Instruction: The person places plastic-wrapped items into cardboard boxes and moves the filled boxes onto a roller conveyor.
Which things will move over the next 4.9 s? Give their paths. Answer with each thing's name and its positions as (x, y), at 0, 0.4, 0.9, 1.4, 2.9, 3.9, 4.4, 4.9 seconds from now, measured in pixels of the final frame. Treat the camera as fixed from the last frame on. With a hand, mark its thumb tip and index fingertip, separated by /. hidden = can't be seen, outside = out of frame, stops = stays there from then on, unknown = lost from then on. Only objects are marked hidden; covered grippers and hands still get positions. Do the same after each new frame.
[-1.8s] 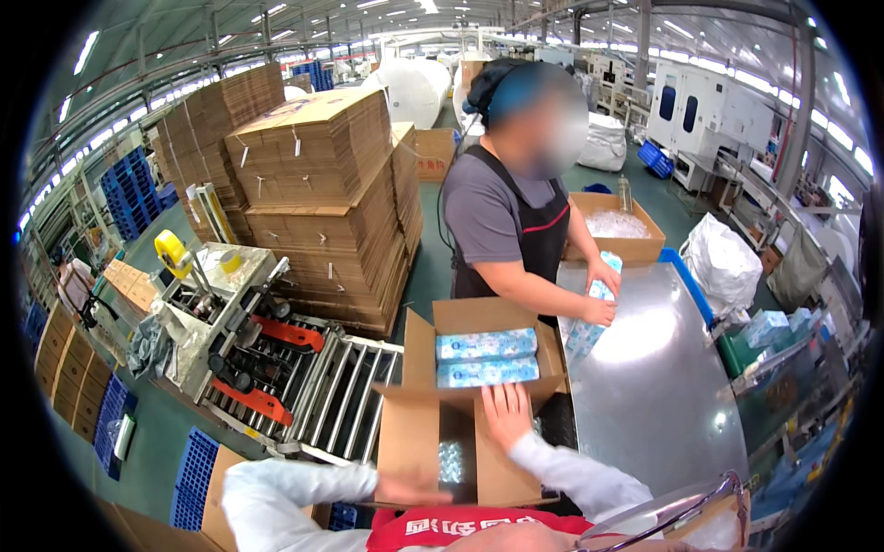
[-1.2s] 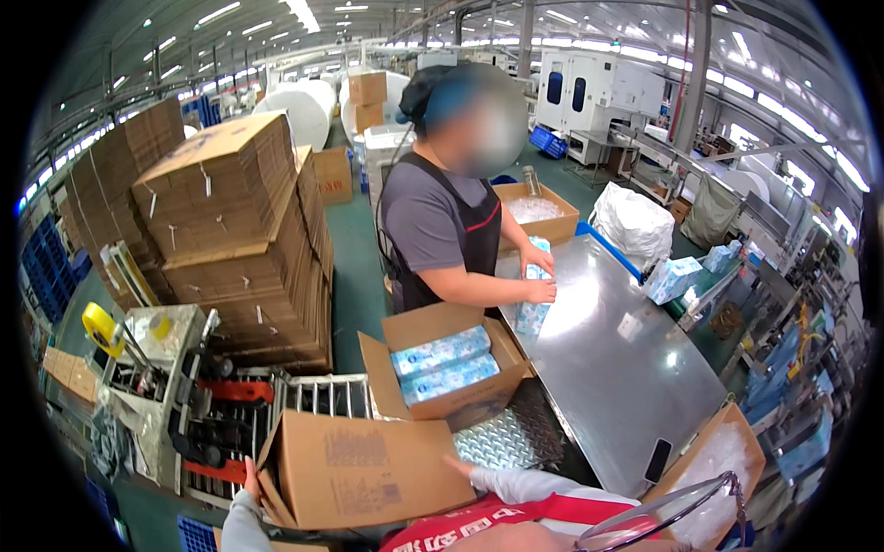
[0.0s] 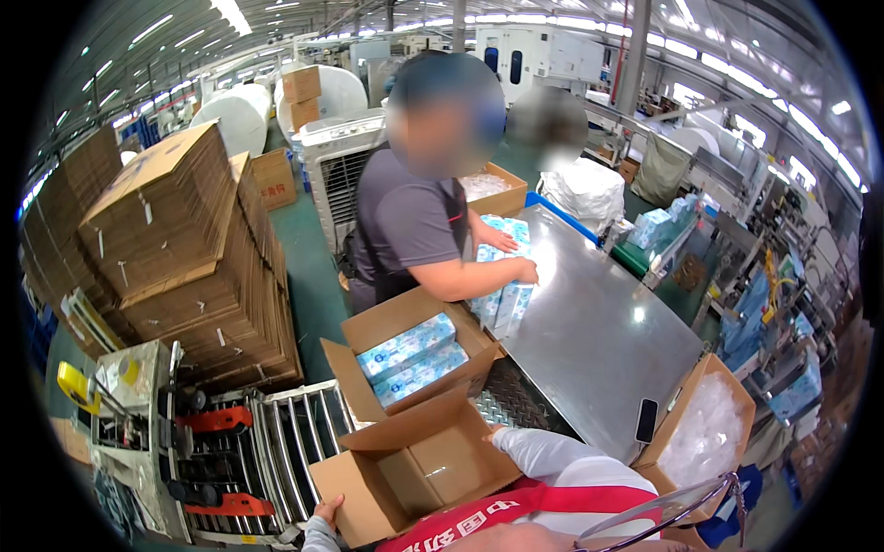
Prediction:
brown cardboard box: (414, 469) (468, 442) stops
blue floral tissue pack: hidden (690, 207) (690, 207) (690, 207) (635, 248) (596, 294) (593, 287) (498, 445)
blue floral tissue pack: hidden hidden (717, 195) (717, 195) (717, 195) (717, 195) (625, 242) (577, 267)
left hand: (342, 494)/(338, 489) (379, 472)/(364, 467) (394, 448)/(378, 446) (667, 318)/(651, 269) (557, 377)/(544, 360) (577, 342)/(555, 309) (553, 367)/(520, 333) (481, 484)/(482, 437)
right hand: (479, 443)/(491, 424) (525, 411)/(522, 382) (529, 410)/(530, 379) (531, 411)/(531, 379) (586, 267)/(580, 257) (581, 302)/(569, 318) (575, 284)/(581, 247) (548, 317)/(527, 308)

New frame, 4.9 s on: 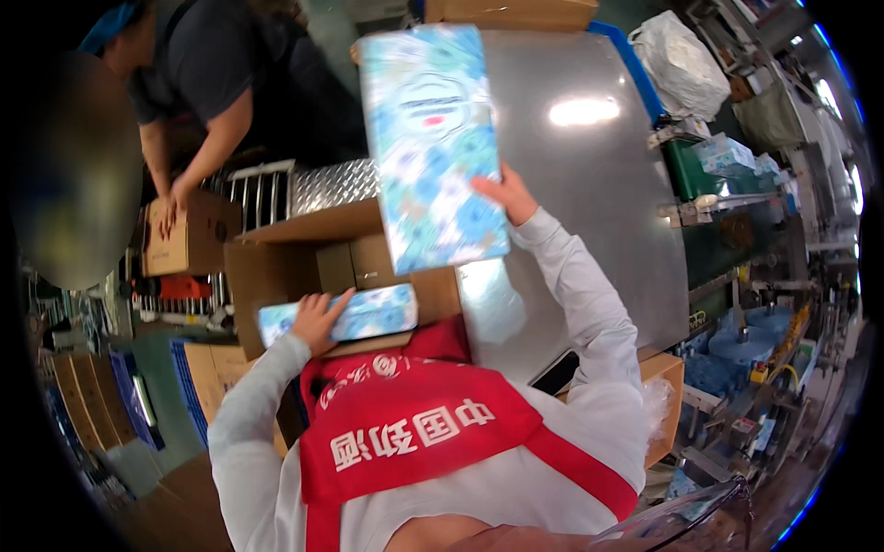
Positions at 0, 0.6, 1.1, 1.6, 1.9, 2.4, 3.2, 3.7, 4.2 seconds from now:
blue floral tissue pack: (340, 316) (363, 320) (365, 311) stops
blue floral tissue pack: (431, 145) (356, 283) (368, 282) (356, 282) stops
blue floral tissue pack: (724, 155) (724, 155) (666, 158) (504, 221) (328, 269) (328, 244) (340, 251) stops
small clear plastic piece: hidden hidden hidden hidden hidden hidden (576, 449) (579, 422) (535, 330)
left hand: (332, 338)/(350, 289) (349, 336)/(347, 299) (373, 283)/(371, 255) (463, 247)/(476, 176) (316, 312)/(330, 281) (355, 308)/(351, 248) (328, 292)/(328, 273) (321, 293)/(324, 277) (319, 290)/(315, 280)
right hand: (474, 182)/(467, 150) (375, 298)/(363, 275) (602, 166)/(608, 161) (623, 335)/(637, 327) (570, 435)/(594, 433) (588, 440)/(594, 441) (560, 439)/(574, 448) (566, 416)/(582, 424) (532, 337)/(514, 328)

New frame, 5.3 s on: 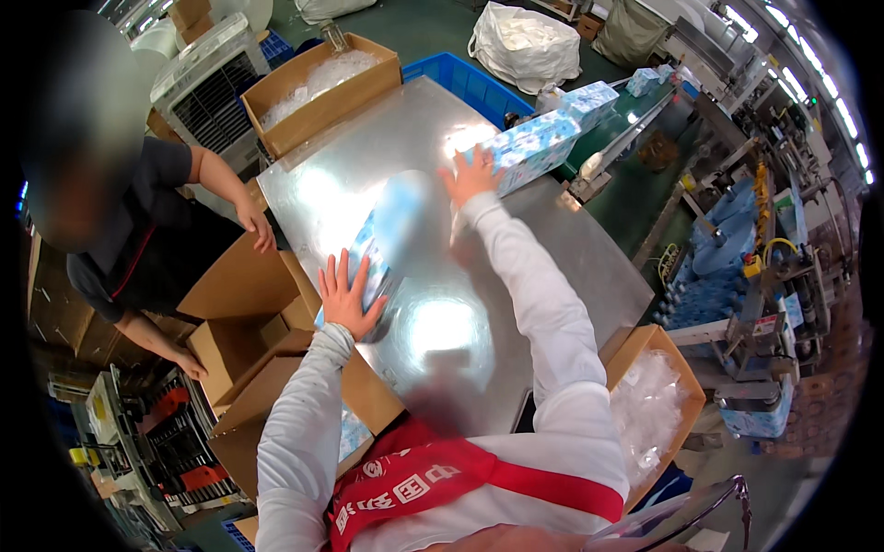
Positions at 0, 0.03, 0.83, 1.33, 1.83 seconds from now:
blue floral tissue pack: (373, 251) (370, 252) (362, 265) (401, 346) (272, 356)
blue floral tissue pack: (522, 152) (519, 155) (396, 269) (448, 358) (374, 328)
blue floral tissue pack: (587, 105) (587, 105) (494, 191) (497, 357) (420, 327)
left hand: (378, 299)/(365, 261) (376, 298)/(364, 261) (369, 304)/(327, 263) (400, 362)/(376, 335) (277, 401)/(278, 346)
right hand: (433, 180)/(452, 157) (444, 171)/(465, 149) (461, 213)/(471, 192) (502, 366)/(501, 364) (452, 408)/(438, 389)

